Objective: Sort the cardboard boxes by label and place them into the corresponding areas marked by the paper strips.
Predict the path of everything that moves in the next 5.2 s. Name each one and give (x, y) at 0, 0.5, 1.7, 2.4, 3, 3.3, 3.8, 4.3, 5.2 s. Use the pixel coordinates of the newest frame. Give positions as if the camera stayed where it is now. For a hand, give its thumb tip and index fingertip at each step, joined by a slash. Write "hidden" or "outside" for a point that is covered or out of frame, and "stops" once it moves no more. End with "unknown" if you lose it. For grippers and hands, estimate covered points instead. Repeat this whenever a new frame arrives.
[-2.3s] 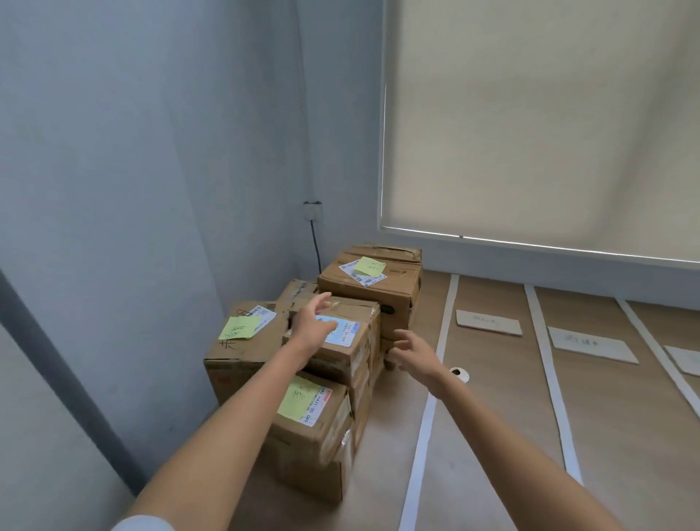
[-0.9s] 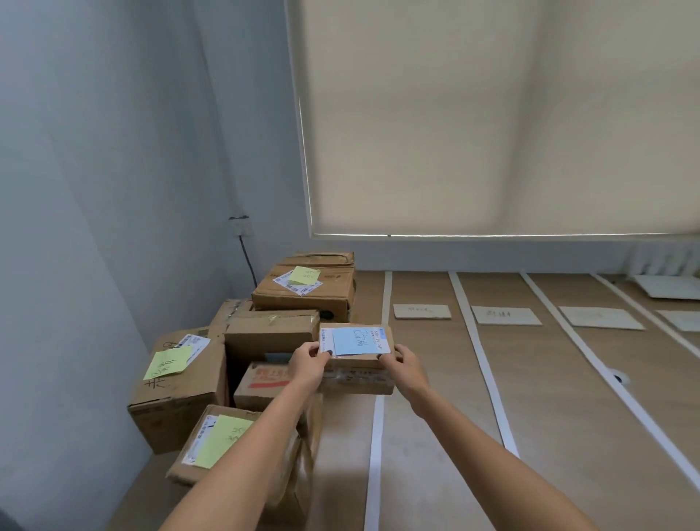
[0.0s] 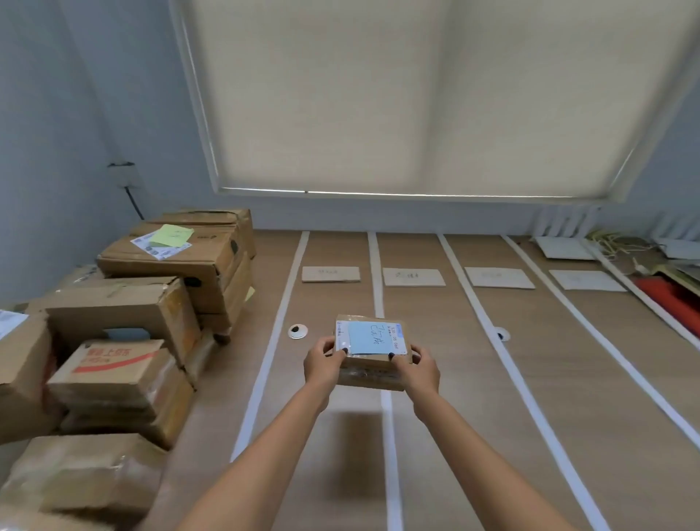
small cardboard box with blue note: (371, 350) (500, 346) (574, 335) (514, 293) (506, 288) stops
left hand: (341, 351)/(341, 340) (479, 344)/(472, 334) (566, 336)/(557, 327) (506, 293)/(497, 286) (499, 286)/(489, 278) (525, 298)/(513, 285) (577, 337)/(561, 312) (519, 346)/(505, 319) (336, 361)/(329, 330)
right hand: (395, 356)/(406, 344) (535, 352)/(541, 340) (612, 337)/(611, 327) (544, 298)/(540, 286) (534, 296)/(536, 284) (557, 305)/(555, 294) (583, 331)/(574, 309) (540, 351)/(531, 323) (364, 365)/(364, 333)

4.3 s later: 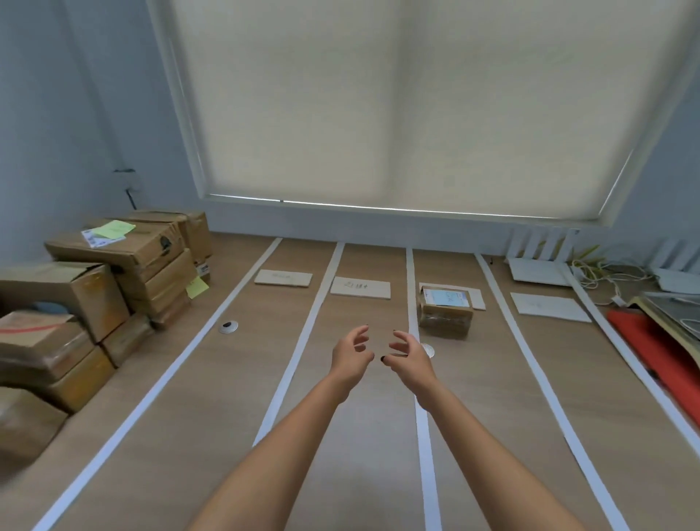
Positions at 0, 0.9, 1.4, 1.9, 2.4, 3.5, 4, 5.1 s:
cardboard box with green note and red-lettered tape: hidden outside outside outside outside (96, 323) (208, 324) (296, 348)
left hand: (367, 353)/(365, 325) (170, 344)/(180, 316) (45, 362)/(48, 336) outside outside (76, 304)/(89, 302) (171, 336)/(166, 296) (257, 364)/(269, 346)
right hand: (385, 359)/(392, 332) (193, 350)/(213, 322) (69, 374)/(89, 345) outside outside (128, 304)/(155, 322) (233, 347)/(243, 356) (313, 367)/(317, 355)

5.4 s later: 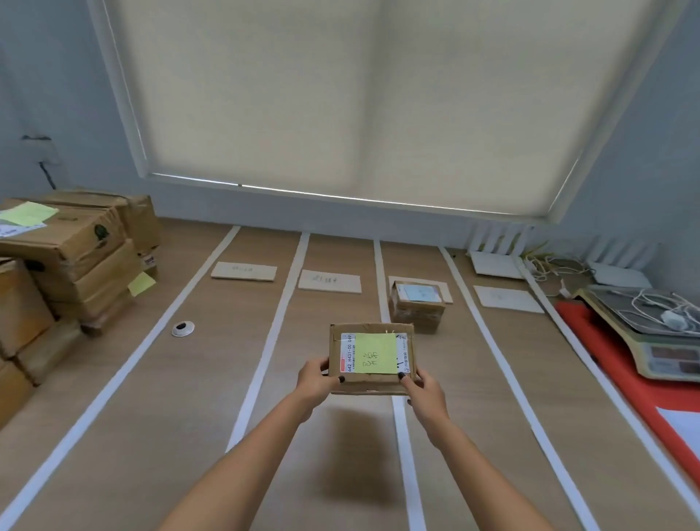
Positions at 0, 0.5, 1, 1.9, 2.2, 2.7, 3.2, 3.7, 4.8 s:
cardboard box with green note and red-lettered tape: (372, 358) (478, 367) (553, 351) (518, 313) stops
left hand: (342, 376)/(344, 357) (454, 372)/(450, 358) (542, 355)/(532, 342) (519, 321)/(507, 304) (515, 317)/(495, 302) (564, 348)/(543, 324) (484, 358)/(470, 328) (346, 359)/(339, 319) (9, 306)/(32, 266)
right hand: (403, 375)/(400, 362) (515, 388)/(508, 375) (594, 363)/(582, 354) (545, 325)/(542, 317) (552, 325)/(556, 318) (583, 342)/(578, 326) (498, 360)/(497, 336) (373, 358)/(383, 325) (17, 325)/(54, 296)

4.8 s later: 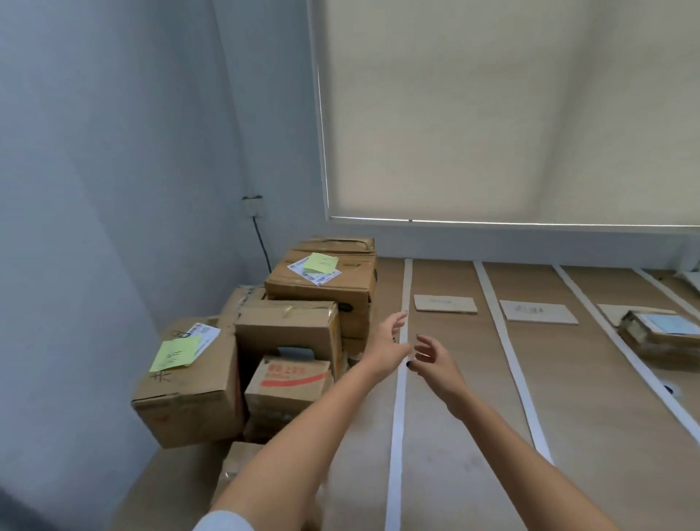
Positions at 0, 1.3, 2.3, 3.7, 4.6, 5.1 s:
cardboard box with red stripe and blue note: (289, 388) (338, 389) (523, 416) outside (689, 372) (690, 364)
left hand: (406, 348)/(405, 311) (302, 359)/(299, 362) (503, 402)/(505, 406) outside outside/(678, 346) outside
right hand: (409, 364)/(415, 337) (352, 378)/(361, 368) (587, 423)/(595, 423) outside outside outside

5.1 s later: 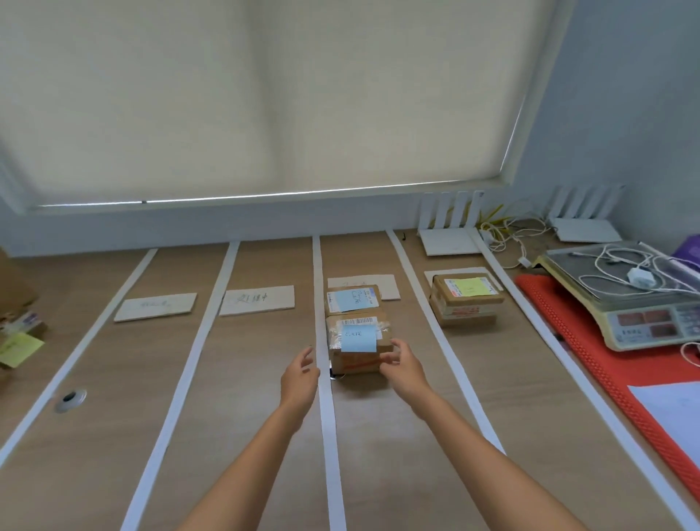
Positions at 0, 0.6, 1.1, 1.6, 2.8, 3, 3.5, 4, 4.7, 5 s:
clear-taped cardboard box with green note: outside outside outside outside outside outside outside outside (47, 530) (160, 518)
left hand: (313, 367)/(308, 346) (103, 448)/(123, 401) outside outside outside outside outside outside outside (79, 526)/(92, 488)
right hand: (381, 366)/(389, 340) (180, 436)/(199, 393) outside/(22, 443) outside outside outside outside outside outside/(80, 497) (173, 520)/(190, 494)

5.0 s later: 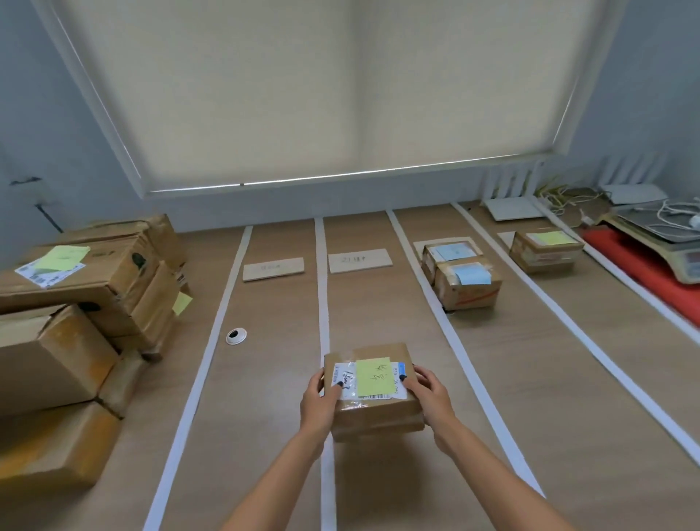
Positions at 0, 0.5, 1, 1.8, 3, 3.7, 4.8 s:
clear-taped cardboard box with green note: (373, 390) (395, 386) (420, 373) (585, 305) (561, 275) stops
left hand: (335, 384)/(327, 366) (361, 372)/(356, 359) (387, 360)/(381, 348) (581, 290)/(556, 284) (566, 268)/(547, 263) (552, 285)/(539, 274) (385, 334)/(369, 302)
right hand: (404, 377)/(405, 364) (429, 373)/(431, 365) (451, 359)/(452, 351) (636, 297)/(628, 286) (620, 275)/(619, 264) (587, 289)/(579, 273) (408, 339)/(400, 307)

